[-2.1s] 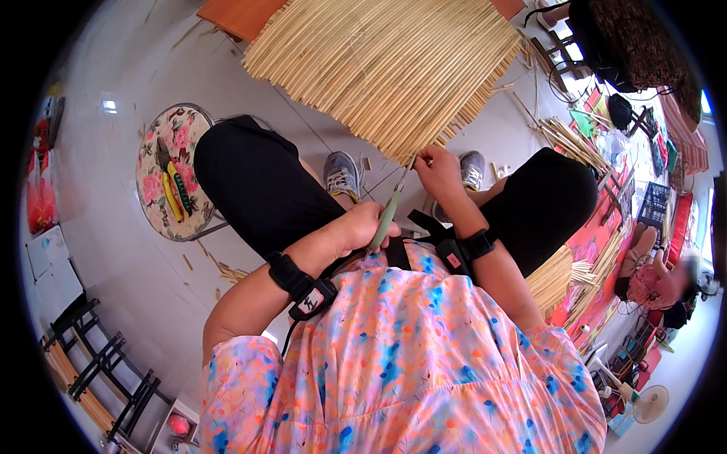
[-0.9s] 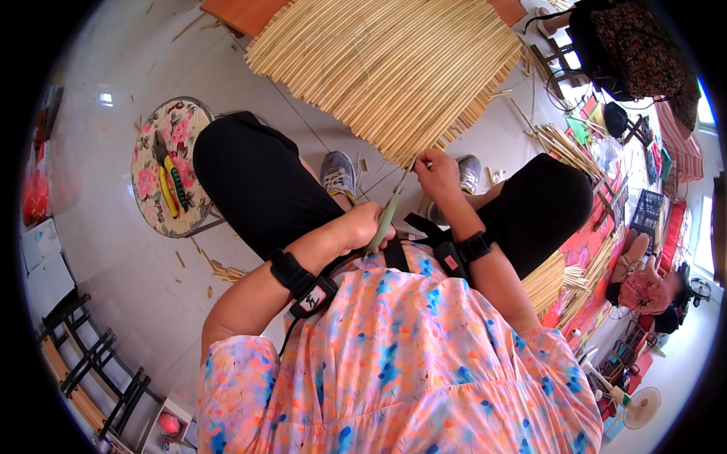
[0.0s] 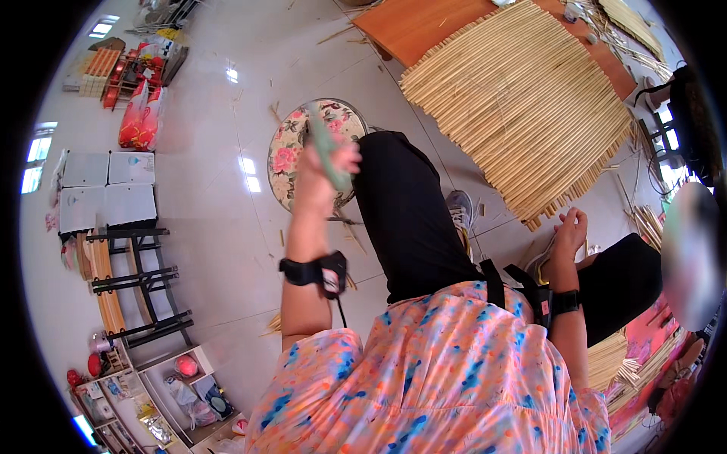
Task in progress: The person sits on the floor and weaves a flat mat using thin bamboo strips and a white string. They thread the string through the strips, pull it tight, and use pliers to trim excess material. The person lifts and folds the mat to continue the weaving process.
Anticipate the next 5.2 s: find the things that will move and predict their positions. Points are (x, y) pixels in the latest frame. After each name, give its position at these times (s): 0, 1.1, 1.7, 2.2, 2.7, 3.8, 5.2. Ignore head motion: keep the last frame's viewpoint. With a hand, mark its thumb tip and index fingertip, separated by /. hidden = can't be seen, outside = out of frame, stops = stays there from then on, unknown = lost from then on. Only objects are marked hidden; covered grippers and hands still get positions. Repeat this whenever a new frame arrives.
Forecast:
green-handled scissors: (325, 148) hidden (287, 169) stops
white string: hidden hidden (507, 226) (533, 183) (532, 200) (516, 185) (324, 147)
left hand: (349, 150)/(345, 143) (407, 79)/(395, 55) (491, 93)/(485, 89) (545, 173)/(535, 174) (536, 193)/(537, 180) (456, 124)/(470, 121) (46, 173)/(48, 177)
right hand: (575, 206)/(566, 209) (549, 198)/(539, 202) (529, 196)/(526, 199) (546, 186)/(529, 188) (545, 205)/(532, 210) (528, 231)/(531, 214) (529, 189)/(523, 192)

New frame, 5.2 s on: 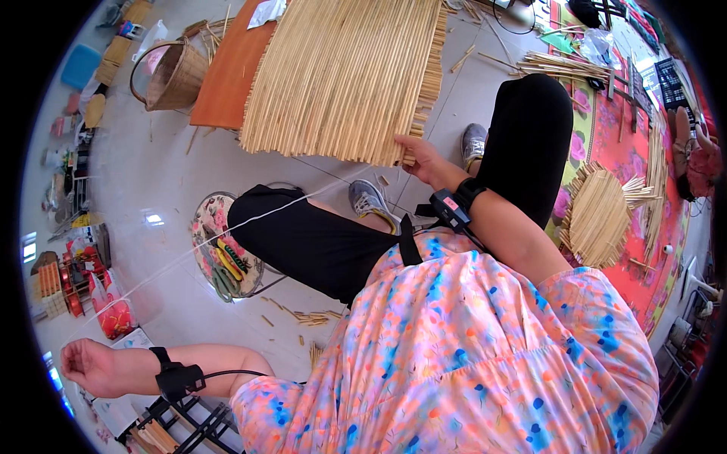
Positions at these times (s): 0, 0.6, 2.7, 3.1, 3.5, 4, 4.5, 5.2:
large woven bamboo mat: (346, 74) (367, 58) (506, 43) (497, 45) (491, 41) (491, 29) (479, 21) (473, 16)
white string: (216, 236) (216, 232) hidden hidden (374, 117) (421, 89) (512, 111) (510, 112)
long metal needle: hidden hidden hidden hidden hidden (343, 70) (528, 79) (528, 78)
left hand: (65, 368)/(68, 370) (76, 353)/(75, 339) unknown
right hand: (395, 136)/(396, 142) (428, 112)/(423, 109) (557, 91)/(566, 54) (544, 96)/(571, 73) (547, 102)/(572, 77) (546, 127)/(575, 87) (560, 126)/(581, 97) (556, 118)/(576, 91)

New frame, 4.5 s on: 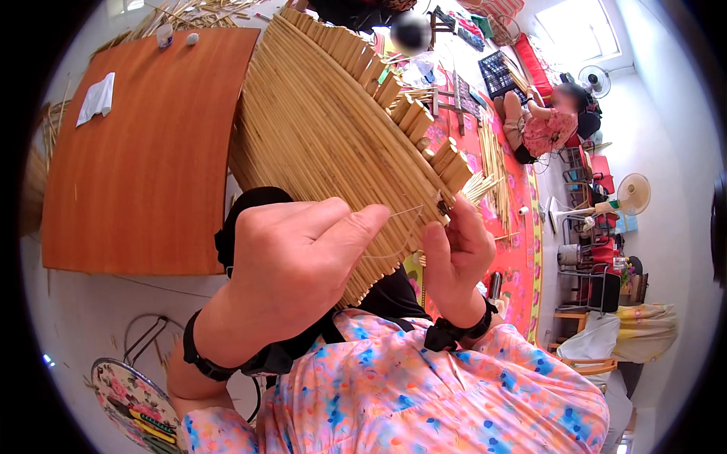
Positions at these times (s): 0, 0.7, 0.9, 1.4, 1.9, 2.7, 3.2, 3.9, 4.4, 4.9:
large woven bamboo mat: (341, 142) (338, 139) (338, 138) (359, 150) (379, 144) (381, 146) (382, 144) (381, 138) (375, 135) (385, 145)
white string: (392, 254) (391, 255) (392, 255) (358, 262) (330, 282) (324, 281) (319, 284) (315, 282) (319, 283) (320, 286)
long metal needle: (403, 211) (403, 211) (403, 209) (392, 208) (353, 208) (351, 207) (345, 204) hidden hidden hidden
left hand: (353, 233)/(372, 211) (355, 226)/(372, 209) (354, 225)/(374, 208) (341, 220)/(375, 203) (324, 216)/(346, 202) (333, 214)/(349, 200) (325, 215)/(347, 199) (323, 209)/(338, 200) (330, 211)/(342, 202) (338, 216)/(345, 207)
right hand: (427, 224)/(445, 186) (425, 223)/(442, 186) (423, 223)/(440, 187) (410, 235)/(432, 182) (399, 241)/(407, 208) (381, 258)/(400, 209) (379, 257)/(404, 206) (374, 258)/(403, 206) (366, 262)/(397, 210) (374, 264)/(408, 205)

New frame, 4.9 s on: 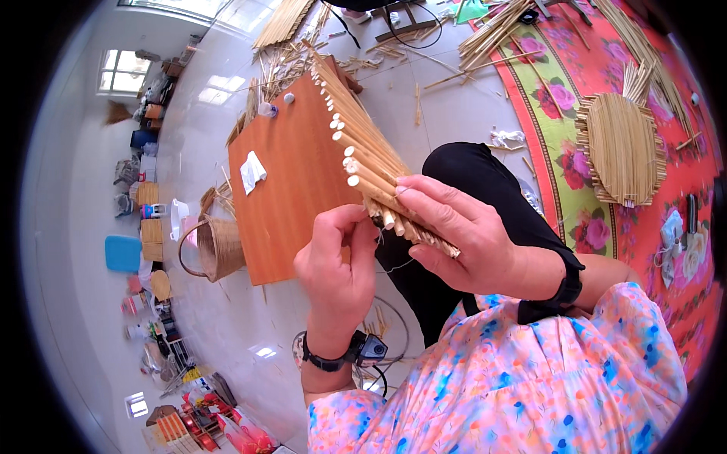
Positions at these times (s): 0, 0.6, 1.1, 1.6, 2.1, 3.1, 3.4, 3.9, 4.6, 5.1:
large woven bamboo mat: (366, 153) (361, 146) (347, 140) (377, 174) (420, 153) (436, 139) (451, 98) (457, 130) (426, 47) (438, 62)
white string: (393, 268) (417, 245) (339, 267) (387, 274) (387, 274) hidden hidden hidden hidden hidden
left hand: (364, 221)/(361, 215) (387, 205)/(379, 203) (404, 198)/(384, 190) (331, 205)/(286, 165) (377, 212)/(338, 173) (446, 201)/(421, 148) (408, 192)/(379, 129) (376, 194)/(359, 118) (211, 195)/(175, 180) (234, 309)/(220, 307)
right hand: (417, 248)/(404, 195) (430, 231)/(419, 184) (442, 221)/(430, 178) (452, 188)/(456, 140) (514, 124)/(522, 86) (508, 125)/(489, 89) (516, 49)/(510, 17) (481, 37)/(473, 39) outside outside

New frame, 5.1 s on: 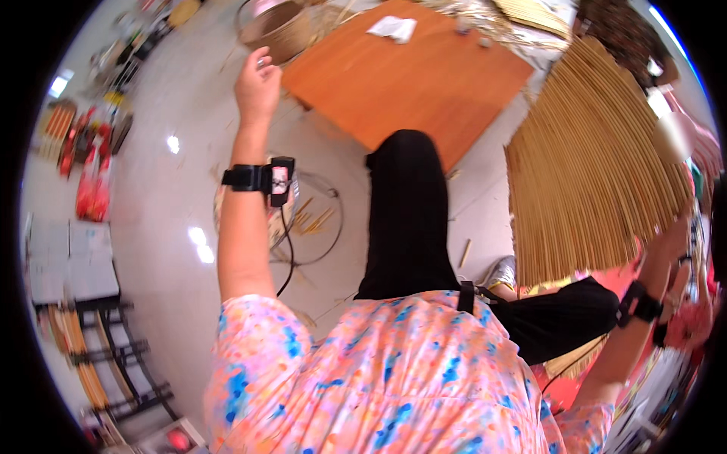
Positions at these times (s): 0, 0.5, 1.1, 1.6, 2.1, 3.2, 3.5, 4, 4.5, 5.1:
large woven bamboo mat: (591, 170) (568, 164) (562, 166) (556, 167) (560, 158) (556, 165) (553, 157) stops
yellow-handled pliers: (254, 213) (254, 213) (246, 197) (383, 146) (561, 198) (507, 142) (496, 161) (374, 170) (263, 180) (271, 214)
white string: hidden hidden hidden hidden hidden (582, 155) (566, 166) (602, 180) (643, 200) (625, 223)
long metal needle: hidden hidden hidden hidden (597, 187) (493, 97) (501, 121) (518, 142) (540, 174) (551, 156)
left hand: (275, 68)/(265, 52) (235, 194)/(225, 190) (254, 201)/(239, 208) (359, 158)/(366, 133) (531, 225)/(543, 201) (479, 176)/(489, 158) (470, 195)/(475, 177) (371, 190)/(362, 176) (274, 173)/(257, 168) (567, 187)/(580, 191)
right hand: (675, 209)/(679, 200) (672, 187)/(666, 185) (648, 177)/(634, 184) (624, 190)/(622, 198) (615, 195)/(613, 205) (622, 199)/(625, 204) (602, 174)/(622, 159) (591, 170)/(581, 170) (560, 209)/(561, 208) (608, 241)/(625, 241)

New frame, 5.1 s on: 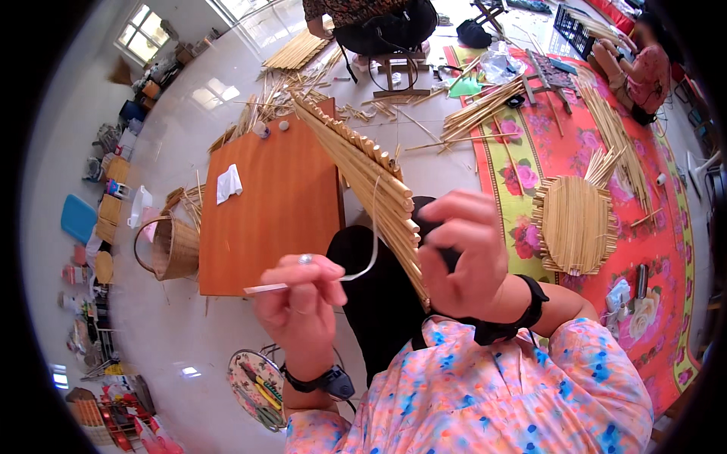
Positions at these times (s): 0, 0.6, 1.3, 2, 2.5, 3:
large woven bamboo mat: (375, 187) (344, 176) (340, 190) stops
white string: (374, 244) (371, 185) (250, 289) (340, 209) (303, 255) (264, 284)
left hand: (321, 269)/(327, 263) (336, 194)/(333, 191) (146, 297)/(149, 298) (327, 238)/(309, 222) (288, 270)/(285, 282) (216, 264)/(223, 270)
right hand: (416, 240)/(424, 226) (379, 244)/(390, 202) (373, 254)/(374, 219) (369, 262)/(373, 226) (371, 260)/(371, 227) (357, 270)/(362, 227)

